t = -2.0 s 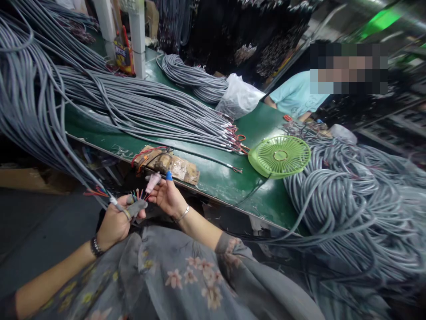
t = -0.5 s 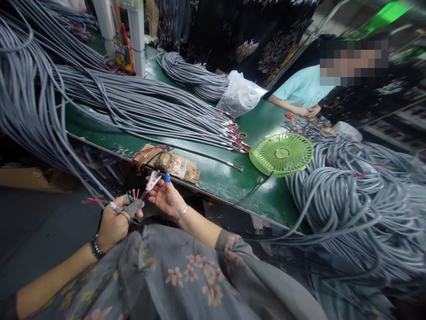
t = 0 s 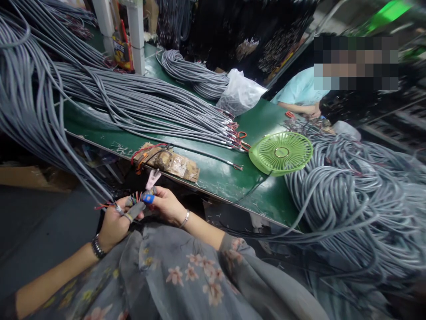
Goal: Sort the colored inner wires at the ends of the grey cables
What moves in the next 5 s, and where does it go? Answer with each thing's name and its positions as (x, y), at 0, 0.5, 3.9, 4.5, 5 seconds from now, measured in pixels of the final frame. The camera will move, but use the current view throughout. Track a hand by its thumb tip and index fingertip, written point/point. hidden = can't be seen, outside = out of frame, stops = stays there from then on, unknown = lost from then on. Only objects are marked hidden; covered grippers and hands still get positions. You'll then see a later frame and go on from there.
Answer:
grey cable with colored inner wires: (134, 203) hidden (125, 212) (148, 226) (153, 215)
right hand: (141, 199)/(145, 199) (156, 172)/(152, 185) (167, 223)/(165, 223) (150, 232)/(147, 230) (155, 211)/(158, 208)

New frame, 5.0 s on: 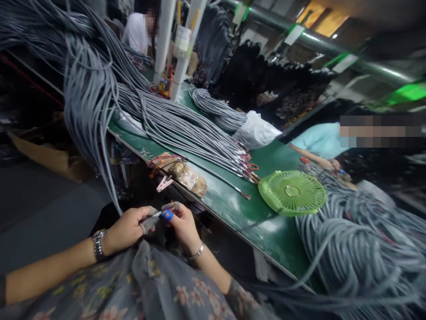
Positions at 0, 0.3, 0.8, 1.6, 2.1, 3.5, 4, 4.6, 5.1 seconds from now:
grey cable with colored inner wires: (156, 216) (154, 212) (151, 209) (151, 206) stops
left hand: (154, 227)/(156, 228) (159, 225)/(154, 226) (158, 214)/(153, 221) (161, 215)/(148, 224) (158, 206)/(148, 215) (158, 213)/(145, 223) (158, 209)/(146, 218) (157, 210)/(146, 220) (155, 210)/(143, 221)
right hand: (160, 211)/(162, 211) (156, 209)/(159, 208) (156, 207)/(161, 211) (153, 204)/(152, 203) (159, 195)/(161, 201) (167, 192)/(159, 204) (154, 203)/(157, 207) (153, 201)/(153, 206) (160, 197)/(158, 204)

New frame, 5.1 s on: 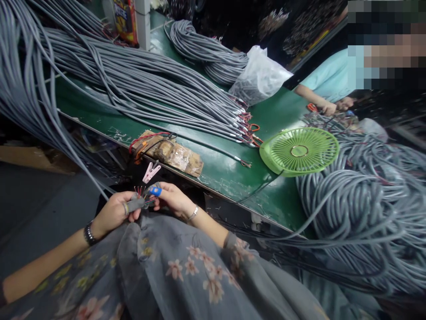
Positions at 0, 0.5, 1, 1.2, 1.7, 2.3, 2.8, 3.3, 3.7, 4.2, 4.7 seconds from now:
left hand: (147, 202)/(138, 214) (148, 199)/(139, 211) (140, 199)/(137, 207) (141, 196)/(140, 204) (145, 192)/(142, 199) (146, 200)/(138, 210) (150, 196)/(138, 207) (149, 194)/(140, 203) (149, 194)/(141, 202) (147, 198)/(136, 210) (147, 203)/(137, 215)
right hand: (148, 190)/(150, 193) (146, 191)/(153, 194) (156, 159)/(146, 176) (155, 157)/(141, 172) (152, 155)/(144, 168) (153, 161)/(147, 173) (151, 159)/(146, 172) (155, 157)/(143, 170) (153, 153)/(146, 168) (150, 171)/(142, 183) (138, 196)/(146, 193)

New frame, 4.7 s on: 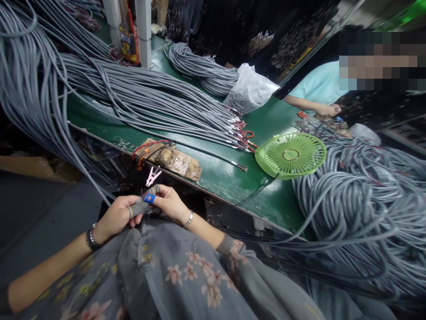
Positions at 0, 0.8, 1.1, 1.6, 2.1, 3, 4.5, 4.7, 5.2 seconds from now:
grey cable with colored inner wires: (142, 202) (143, 195) (144, 194) (139, 197) (141, 195) (139, 197) (141, 193) stops
left hand: (149, 207)/(139, 219) (147, 196)/(142, 203) (149, 196)/(143, 203) (145, 201)/(139, 212) (147, 197)/(142, 204) (145, 201)/(140, 210) (146, 196)/(142, 206) stops
right hand: (141, 200)/(148, 198) (157, 160)/(145, 173) (157, 160)/(148, 173) (158, 163)/(148, 177) (155, 163)/(149, 173) (156, 164)/(148, 176) (158, 168)/(146, 178) (154, 165)/(146, 174) (157, 162)/(147, 173)

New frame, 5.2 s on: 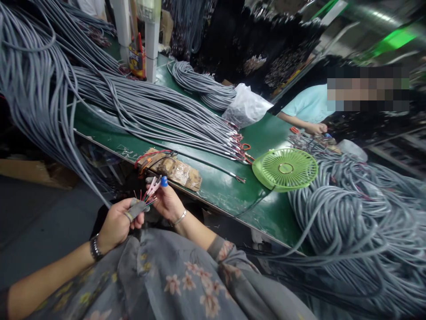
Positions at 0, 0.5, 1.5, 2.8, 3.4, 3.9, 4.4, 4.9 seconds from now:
left hand: (147, 207)/(142, 217) (144, 207)/(139, 218) (144, 210)/(140, 221) (151, 207)/(145, 216) (148, 209)/(144, 220) (151, 215)/(145, 225) (146, 209)/(141, 217) (145, 209)/(139, 216)
right hand: (159, 171)/(148, 182) (159, 175)/(150, 185) (150, 201)/(147, 203) (160, 176)/(151, 189) (159, 184)/(146, 197) (144, 212)/(150, 207) (147, 202)/(150, 203) (146, 201)/(150, 205)

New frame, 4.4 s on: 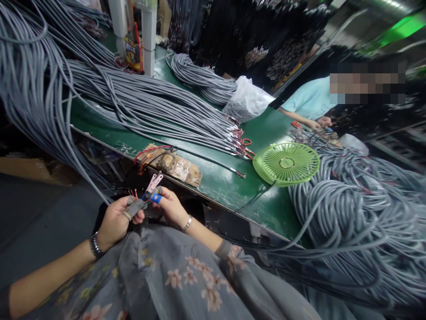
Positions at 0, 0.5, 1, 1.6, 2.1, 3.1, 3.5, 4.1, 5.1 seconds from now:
grey cable with colored inner wires: (138, 200) (136, 200) (141, 198) (136, 199) (137, 196) (140, 208) (138, 201) stops
left hand: (146, 204)/(142, 213) (145, 205)/(140, 212) (150, 200)/(143, 205) (147, 204)/(140, 210) (145, 201)/(141, 205) (149, 215)/(145, 220) (148, 206)/(145, 214) stops
right hand: (146, 197)/(150, 199) (145, 197)/(150, 201) (157, 170)/(149, 181) (158, 169)/(150, 179) (159, 171)/(147, 181) (143, 205)/(147, 203) (145, 203)/(149, 201) (146, 198)/(148, 201) (161, 175)/(153, 186)

